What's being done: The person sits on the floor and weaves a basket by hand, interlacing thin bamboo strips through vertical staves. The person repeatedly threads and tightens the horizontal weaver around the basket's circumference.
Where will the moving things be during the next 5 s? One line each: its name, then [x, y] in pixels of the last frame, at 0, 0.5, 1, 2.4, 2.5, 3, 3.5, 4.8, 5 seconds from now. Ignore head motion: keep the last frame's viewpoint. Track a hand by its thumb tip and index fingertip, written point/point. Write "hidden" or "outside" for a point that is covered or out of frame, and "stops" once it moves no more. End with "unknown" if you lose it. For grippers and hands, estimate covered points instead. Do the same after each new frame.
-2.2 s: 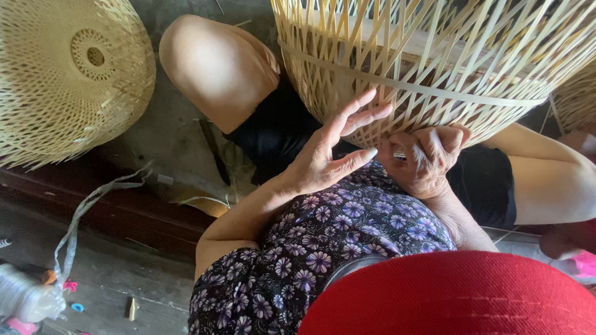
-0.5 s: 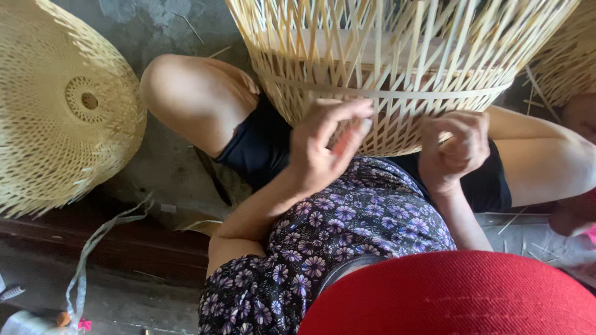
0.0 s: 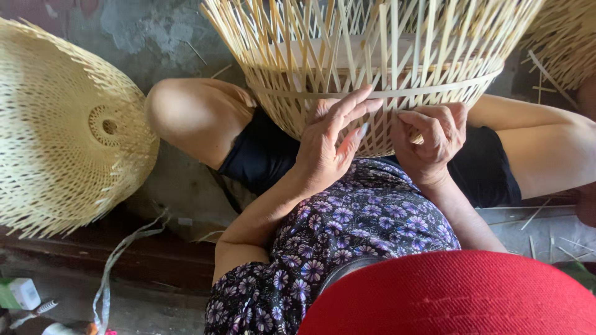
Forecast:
unfinished woven bamboo basket with band: [372, 70] [367, 76] [374, 74] [365, 85] [366, 84] [377, 50] [382, 56] [369, 68] [368, 64]
left hand: [362, 129]/[365, 87] [269, 92]/[255, 79] [223, 34]/[233, 29] [225, 60]/[211, 41] [227, 60]/[221, 39] [216, 36]/[230, 14] [216, 45]/[245, 26] [388, 29]/[390, 6] [365, 24]/[363, 0]
right hand: [397, 112]/[403, 116] [454, 107]/[460, 108] [517, 59]/[534, 33] [549, 50]/[538, 21] [542, 42]/[517, 13] [539, 23]/[517, 2] [541, 24]/[513, 3] [423, 21]/[431, 6] [399, 23]/outside

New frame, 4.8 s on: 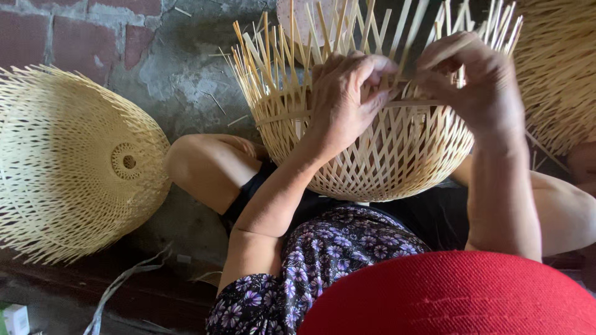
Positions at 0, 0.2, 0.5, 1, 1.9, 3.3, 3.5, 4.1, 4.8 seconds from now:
unfinished woven bamboo basket with band: [372, 112] [372, 109] [372, 110] [365, 114] [371, 112] [357, 110] [353, 111] [347, 113] [365, 105]
left hand: [387, 85]/[389, 68] [369, 80]/[368, 63] [360, 88]/[358, 67] [377, 81]/[361, 28] [387, 79]/[380, 68] [339, 79]/[329, 47] [345, 76]/[332, 43] [345, 79]/[335, 57] [330, 121]/[324, 106]
right hand: [412, 79]/[418, 69] [396, 81]/[410, 63] [382, 90]/[392, 54] [405, 82]/[402, 70] [384, 78]/[408, 79] [354, 91]/[366, 73] [366, 86]/[380, 57] [341, 87]/[350, 42] [407, 94]/[418, 80]

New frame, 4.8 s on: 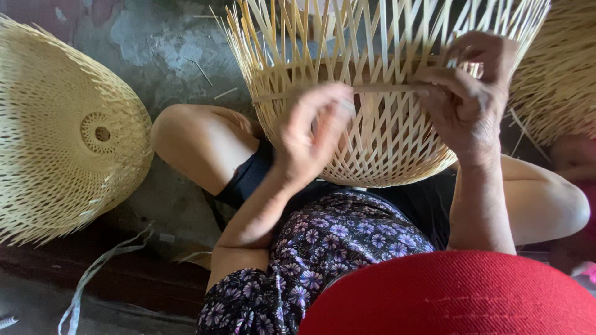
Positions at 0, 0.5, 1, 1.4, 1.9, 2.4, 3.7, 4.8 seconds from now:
unfinished woven bamboo basket with band: [380, 93] [379, 92] [375, 93] [378, 95] [365, 100] [389, 94] [381, 78] [379, 78]
left hand: [336, 108]/[331, 91] [242, 58]/[253, 55] [234, 57]/[248, 55] [287, 69]/[284, 58] [371, 77]/[353, 38] [359, 70]/[353, 45] [394, 54]/[390, 24] [371, 104]/[363, 82]
right hand: [416, 84]/[429, 70] [513, 100]/[483, 78] [480, 85]/[464, 75] [533, 73]/[530, 70] [384, 67]/[400, 46] [366, 68]/[374, 53] [403, 36]/[410, 31] [389, 137]/[401, 126]

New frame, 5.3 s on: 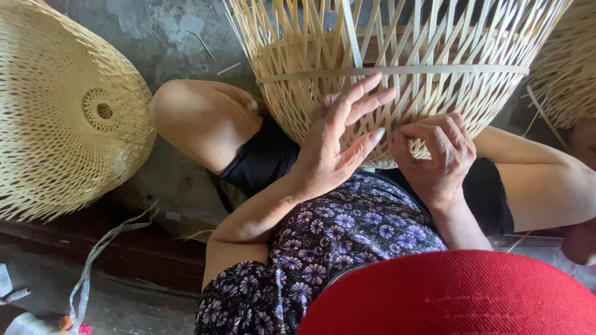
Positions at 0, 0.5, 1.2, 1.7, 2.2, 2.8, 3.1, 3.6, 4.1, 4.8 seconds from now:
unfinished woven bamboo basket with band: [391, 76] [388, 75] [389, 73] [386, 79] [381, 79] [387, 74] [389, 74] [385, 73] [380, 72] [380, 80]
left hand: [382, 134]/[373, 81] [346, 136]/[334, 83] [371, 69]/[367, 38] [391, 61]/[380, 46] [359, 46]/[351, 27] [383, 36]/[379, 18] [393, 47]/[380, 33] [389, 54]/[374, 28] [372, 41]/outside [372, 51]/[363, 24]
right hand: [399, 130]/[406, 131] [379, 138]/[383, 137] [445, 78]/[444, 77] [404, 29]/[413, 13] [386, 46]/[402, 19] [414, 36]/[428, 23] [409, 34]/[426, 19] [414, 30]/[412, 23] [390, 52]/[399, 28] [369, 58]/[379, 26]

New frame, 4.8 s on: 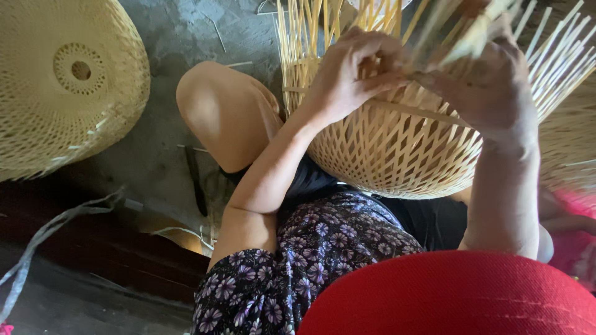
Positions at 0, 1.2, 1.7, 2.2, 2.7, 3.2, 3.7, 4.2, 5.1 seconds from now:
unfinished woven bamboo basket with band: [408, 104] [392, 110] [408, 109] [412, 107] [409, 101] [402, 106] [406, 106] [421, 101] [411, 101]
left hand: [403, 79]/[403, 54] [264, 37]/[273, 38] [345, 90]/[323, 32] [356, 97]/[325, 25] [347, 89]/[317, 29] [345, 93]/[318, 29] [355, 83]/[326, 28] [355, 88]/[322, 37] [392, 150]/[386, 92]
right hand: [409, 82]/[424, 58] [498, 131]/[478, 104] [524, 147]/[508, 109] [540, 131]/[517, 92] [497, 137]/[528, 111] [487, 140]/[527, 98] [499, 130]/[528, 98] [431, 157]/[440, 160] [407, 155]/[420, 156]

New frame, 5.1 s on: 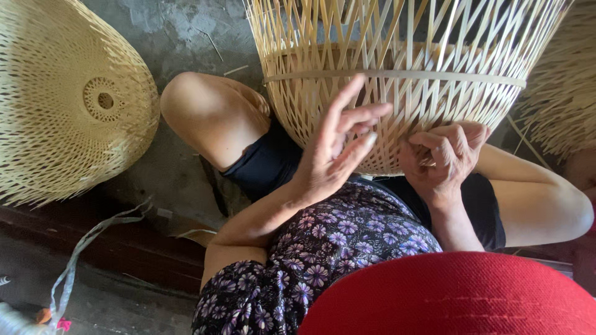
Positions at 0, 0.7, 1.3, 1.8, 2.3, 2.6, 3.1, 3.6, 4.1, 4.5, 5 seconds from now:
unfinished woven bamboo basket with band: [393, 82] [397, 79] [397, 78] [397, 78] [395, 80] [395, 81] [398, 76] [398, 70] [394, 67] [389, 67] [395, 68]
left hand: [373, 140]/[357, 80] [391, 147]/[376, 85] [396, 156]/[378, 87] [394, 147]/[383, 88] [373, 147]/[351, 86] [378, 151]/[362, 91] [393, 37]/outside [404, 50]/[397, 35] [404, 46]/[397, 39] [385, 46]/[372, 44] [385, 53]/[374, 33]
right hand: [405, 138]/[416, 138] [410, 126]/[418, 130] [409, 131]/[421, 133] [411, 129]/[420, 130] [392, 130]/[403, 134] [395, 127]/[405, 133] [430, 34]/[442, 8] [421, 28]/[439, 16] [419, 21]/[435, 4] [425, 26]/[434, 16] [421, 36]/[439, 15]

